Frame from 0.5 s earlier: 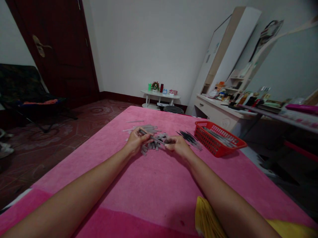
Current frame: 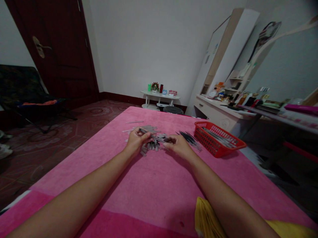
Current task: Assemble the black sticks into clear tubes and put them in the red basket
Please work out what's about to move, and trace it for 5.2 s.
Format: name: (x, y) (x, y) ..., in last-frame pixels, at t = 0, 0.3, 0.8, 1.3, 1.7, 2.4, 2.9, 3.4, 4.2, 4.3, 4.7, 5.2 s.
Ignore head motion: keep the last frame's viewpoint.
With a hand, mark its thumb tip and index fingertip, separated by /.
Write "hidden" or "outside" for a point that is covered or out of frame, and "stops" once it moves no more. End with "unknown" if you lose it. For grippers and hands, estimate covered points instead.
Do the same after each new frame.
clear pen tube: (153, 136) (163, 129) (215, 131) hidden hidden hidden hidden hidden hidden hidden hidden hidden
clear pen tube: hidden hidden hidden (142, 137) (143, 137) (145, 139) (142, 141) (143, 127) (141, 131) (142, 132) (145, 138) (143, 140)
black refill stick: (183, 142) (183, 142) (183, 142) (183, 142) (183, 144) (169, 140) (165, 142) (149, 124) hidden hidden hidden hidden
left hand: (152, 133)/(147, 131) (148, 130)/(148, 131) (144, 139)/(146, 137) (145, 141)/(147, 137) (145, 138)/(147, 136) (153, 140)/(155, 137) (154, 143)/(157, 141) (143, 129)/(144, 128) (144, 130)/(145, 129) (145, 131)/(146, 130) (153, 138)/(154, 136) (154, 141)/(157, 139)
right hand: (163, 145)/(162, 144) (173, 135)/(172, 136) (221, 132)/(223, 131) (188, 137)/(186, 135) (189, 145)/(187, 144) (174, 142)/(172, 142) (174, 142)/(171, 142) (174, 134)/(172, 132) (161, 142)/(161, 140) stops

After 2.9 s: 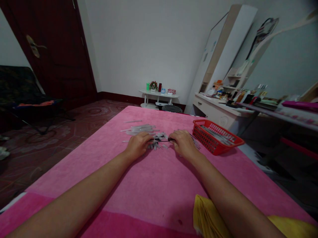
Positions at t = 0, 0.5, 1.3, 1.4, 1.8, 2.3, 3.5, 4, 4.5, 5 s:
clear pen tube: (141, 140) (141, 126) (139, 130) (139, 131) (143, 137) (141, 139) (141, 140) (141, 140) (145, 140) (145, 140)
black refill stick: (163, 141) (147, 123) hidden hidden hidden hidden hidden hidden hidden hidden
left hand: (152, 142)/(155, 140) (141, 129)/(142, 127) (142, 129)/(143, 128) (143, 130)/(144, 129) (151, 137)/(152, 135) (153, 140)/(155, 138) (153, 141)/(157, 139) stops
right hand: (172, 141)/(169, 141) (172, 132)/(171, 131) (159, 141)/(159, 139) (160, 141)/(159, 138) (163, 139)/(160, 137) (161, 140)/(158, 137) (161, 140)/(158, 140) (160, 139)/(160, 140) (160, 139)/(161, 147) (161, 139)/(161, 146)

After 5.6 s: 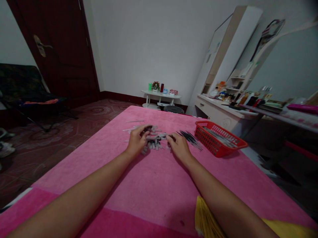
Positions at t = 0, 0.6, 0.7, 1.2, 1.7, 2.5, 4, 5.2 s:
clear pen tube: (147, 136) (141, 132) (142, 132) (149, 133) (151, 134) (154, 135) hidden hidden
small black pen tip: (146, 132) (132, 126) (133, 126) (135, 129) (137, 130) (139, 131) hidden hidden
small clear pen cap: hidden (168, 142) (168, 139) (169, 135) (165, 137) (167, 139) hidden hidden
left hand: (149, 132)/(152, 127) (138, 125)/(137, 125) (140, 126)/(138, 126) (143, 127)/(143, 129) (145, 128)/(145, 129) (148, 129)/(145, 130) (145, 141)/(146, 139) (143, 141)/(146, 140)
right hand: (167, 137)/(167, 141) (169, 144)/(166, 141) (168, 141)/(166, 139) (170, 134)/(171, 136) (164, 138)/(167, 137) (166, 139)/(168, 141) (193, 142)/(194, 141) (189, 138)/(186, 136)

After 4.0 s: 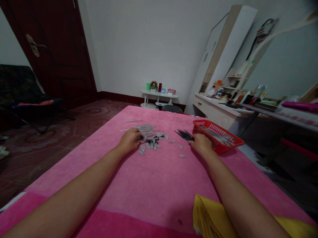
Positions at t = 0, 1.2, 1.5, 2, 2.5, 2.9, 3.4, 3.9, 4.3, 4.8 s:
clear pen tube: hidden (138, 137) (139, 137) (143, 137) (148, 138) (136, 130) (136, 129) (136, 129) (136, 131) (145, 138)
black refill stick: hidden (175, 133) (166, 134) (166, 138) (160, 138) hidden hidden hidden hidden hidden
left hand: (143, 141)/(143, 139) (141, 141)/(143, 140) (142, 138)/(144, 136) (144, 138)/(147, 136) (148, 140)/(149, 140) (139, 128)/(140, 128) (139, 128)/(140, 126) (139, 128)/(140, 127) (144, 132)/(145, 130) (152, 141)/(156, 139)
right hand: (191, 141)/(192, 140) (186, 137)/(184, 135) (179, 137)/(176, 136) (175, 139)/(171, 138) (175, 137)/(170, 138) (164, 140)/(162, 137) (151, 157)/(146, 146) (164, 146)/(164, 144) (159, 146)/(156, 144) (162, 143)/(160, 140)

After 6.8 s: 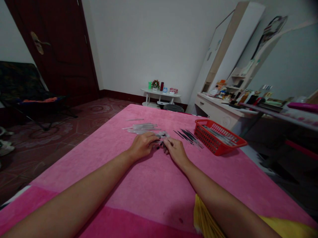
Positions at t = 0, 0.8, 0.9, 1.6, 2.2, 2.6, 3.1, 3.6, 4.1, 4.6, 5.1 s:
clear pen tube: (151, 139) (151, 140) (151, 140) (151, 140) (151, 135) (143, 128) (146, 131) (147, 133) (149, 133) (150, 132) (151, 134)
small black pen tip: (162, 139) (161, 140) (162, 140) (162, 141) (145, 128) (133, 120) (135, 126) (136, 127) stops
small clear pen cap: hidden hidden hidden hidden hidden hidden (166, 145) (166, 142) (170, 139) (167, 137) (166, 139)
left hand: (158, 143)/(160, 141) (158, 143)/(161, 141) (158, 144)/(160, 141) (158, 144)/(161, 142) (153, 136)/(158, 134) (142, 122)/(138, 121) (145, 126)/(143, 126) (146, 127)/(145, 127) (145, 127)/(144, 128) (146, 127)/(145, 128) (149, 127)/(146, 129)
right hand: (164, 141)/(163, 146) (164, 141)/(164, 146) (164, 140)/(164, 146) (164, 140)/(164, 149) (166, 140)/(164, 143) (170, 143)/(169, 142) (168, 146)/(169, 145) (166, 143)/(166, 142) (169, 140)/(167, 136) (169, 138)/(170, 136) (165, 140)/(166, 138)

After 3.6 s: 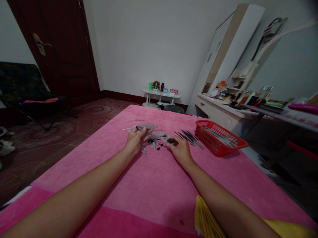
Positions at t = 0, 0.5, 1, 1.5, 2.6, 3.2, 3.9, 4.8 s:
clear pen tube: (148, 134) (149, 133) (150, 133) (152, 135) (154, 135) (191, 117) hidden hidden
small black pen tip: (137, 128) (137, 128) (137, 128) (138, 129) (139, 128) (180, 112) hidden hidden
left hand: (147, 128)/(145, 128) (146, 127)/(145, 128) (147, 128)/(146, 128) (149, 128)/(147, 129) (151, 129)/(146, 129) (149, 132)/(150, 128) (146, 140)/(147, 139) (144, 136)/(147, 134)
right hand: (167, 144)/(167, 143) (170, 141)/(168, 137) (169, 139)/(170, 137) (166, 141)/(167, 139) (167, 141)/(171, 141) (200, 123)/(200, 122) (199, 130)/(197, 128) (183, 140)/(181, 140)

